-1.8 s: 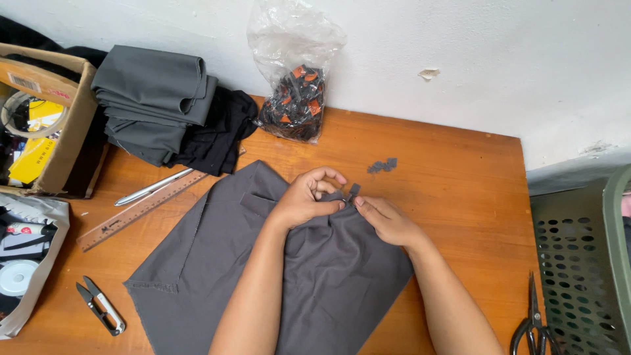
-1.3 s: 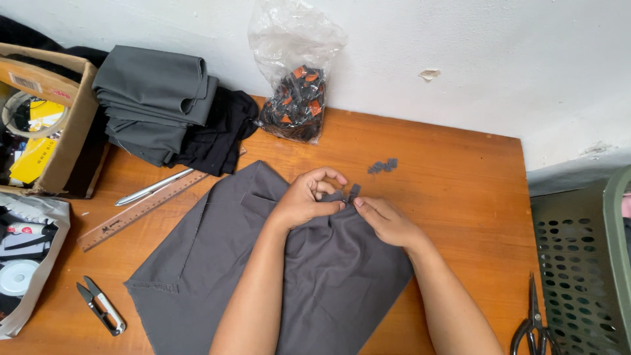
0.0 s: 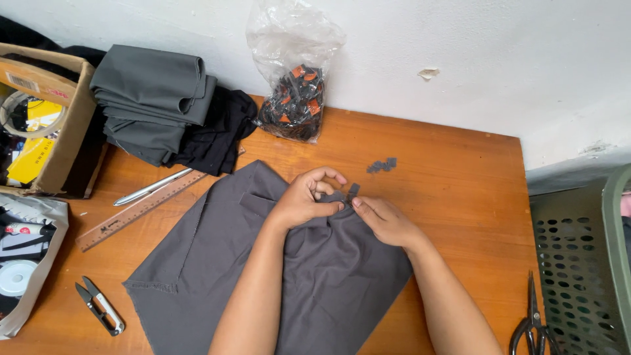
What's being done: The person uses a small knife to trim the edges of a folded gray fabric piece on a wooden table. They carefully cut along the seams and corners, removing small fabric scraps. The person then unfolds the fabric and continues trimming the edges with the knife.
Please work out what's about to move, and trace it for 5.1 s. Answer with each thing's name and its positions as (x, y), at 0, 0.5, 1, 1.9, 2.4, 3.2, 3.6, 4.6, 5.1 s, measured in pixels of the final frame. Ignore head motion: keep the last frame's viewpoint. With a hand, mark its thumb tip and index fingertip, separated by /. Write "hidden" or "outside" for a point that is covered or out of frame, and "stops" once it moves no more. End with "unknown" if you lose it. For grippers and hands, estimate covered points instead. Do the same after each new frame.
left hand: (339, 207)/(344, 182) (339, 207)/(343, 180) (340, 208)/(344, 181) (340, 210)/(346, 183) (341, 211)/(346, 183) (344, 213)/(349, 184) (346, 214)/(351, 185) (344, 216)/(353, 190) (345, 215)/(354, 190)

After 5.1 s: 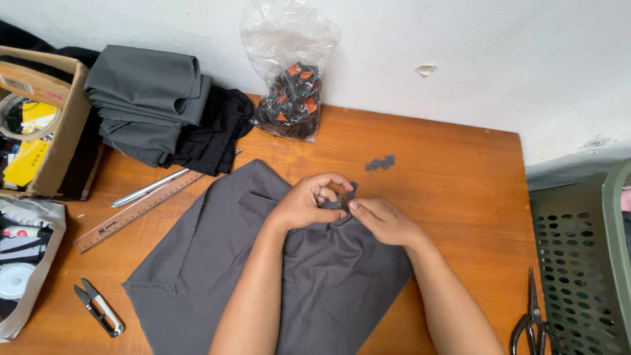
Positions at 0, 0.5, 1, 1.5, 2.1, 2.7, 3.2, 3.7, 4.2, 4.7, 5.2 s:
gray fabric piece: (285, 270) (285, 269) (278, 270) (275, 269) (217, 306) (219, 318) (241, 301) (239, 293) (225, 280) (233, 271) (238, 280)
black and silver thread snips: hidden (371, 200) (382, 195) (402, 187) (360, 313) outside (328, 252) (413, 314) outside outside (380, 323)
left hand: (343, 215)/(352, 189) (343, 210)/(346, 178) (320, 202)/(320, 169) (298, 168)/(297, 162) (280, 239)/(269, 218) outside/(248, 307) outside/(253, 306) (272, 344)/(259, 284) (304, 253)/(296, 210) (348, 330)/(344, 273) outside/(346, 278)
right hand: (360, 201)/(352, 220) (352, 211)/(369, 207) (357, 216)/(382, 203) (378, 182)/(397, 193) (343, 307)/(363, 313) (358, 353)/outside (309, 253)/(323, 257) (398, 294)/(410, 326) outside outside (370, 321)/(387, 326)

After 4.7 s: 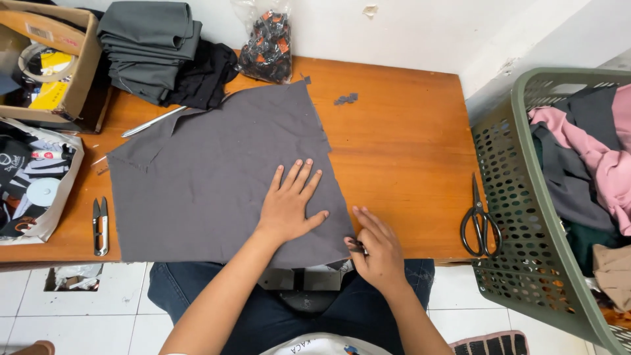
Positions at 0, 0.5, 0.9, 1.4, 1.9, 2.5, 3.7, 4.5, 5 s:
black and silver thread snips: (359, 247) (351, 209) (352, 212) (353, 212) (354, 213) (342, 186) (347, 194) (337, 191) (337, 192)
left hand: (326, 216)/(319, 174) (333, 237)/(320, 173) (328, 242)/(336, 195) (328, 257)/(338, 203) (325, 263)/(338, 205) (325, 263)/(338, 206) (329, 250)/(331, 193) stops
right hand: (345, 238)/(362, 251) (343, 208)/(357, 212) (345, 210)/(357, 209) (339, 215)/(356, 212) (342, 220)/(359, 213) (339, 184)/(343, 189) (350, 198)/(345, 196) (341, 200)/(340, 191) (339, 200)/(341, 192)

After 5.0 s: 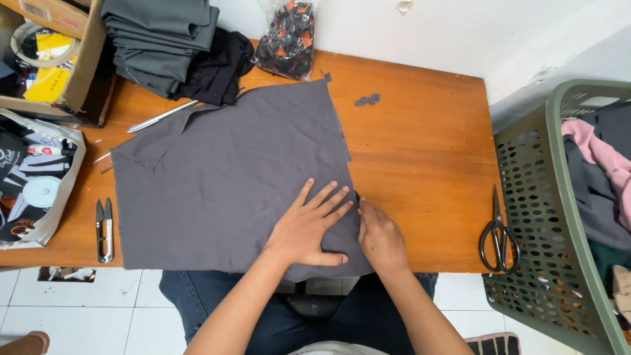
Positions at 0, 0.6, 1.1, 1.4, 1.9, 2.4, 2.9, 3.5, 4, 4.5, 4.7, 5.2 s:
gray fabric piece: (237, 181) (238, 182) (240, 183) (242, 185) (245, 182) (244, 184) (244, 184) (243, 184) (242, 184) (241, 185) (236, 185) (222, 185)
black and silver thread snips: (359, 201) (412, 234) (397, 261) (397, 250) (393, 226) (390, 222) (388, 213) (374, 198) stops
left hand: (350, 263)/(353, 203) (344, 263)/(351, 201) (345, 262)/(353, 198) (357, 256)/(361, 203) (364, 269)/(351, 203) (368, 279)/(350, 203) (368, 276)/(351, 203) (367, 277)/(351, 204) stops
right hand: (361, 211)/(362, 201) (385, 248)/(392, 220) (379, 270)/(381, 249) (371, 265)/(377, 239) (372, 244)/(372, 218) (372, 243)/(370, 215) (372, 230)/(367, 205) (357, 215)/(353, 192) (360, 215)/(354, 199) (365, 210)/(357, 198) (365, 209)/(357, 197) (361, 209)/(359, 201)

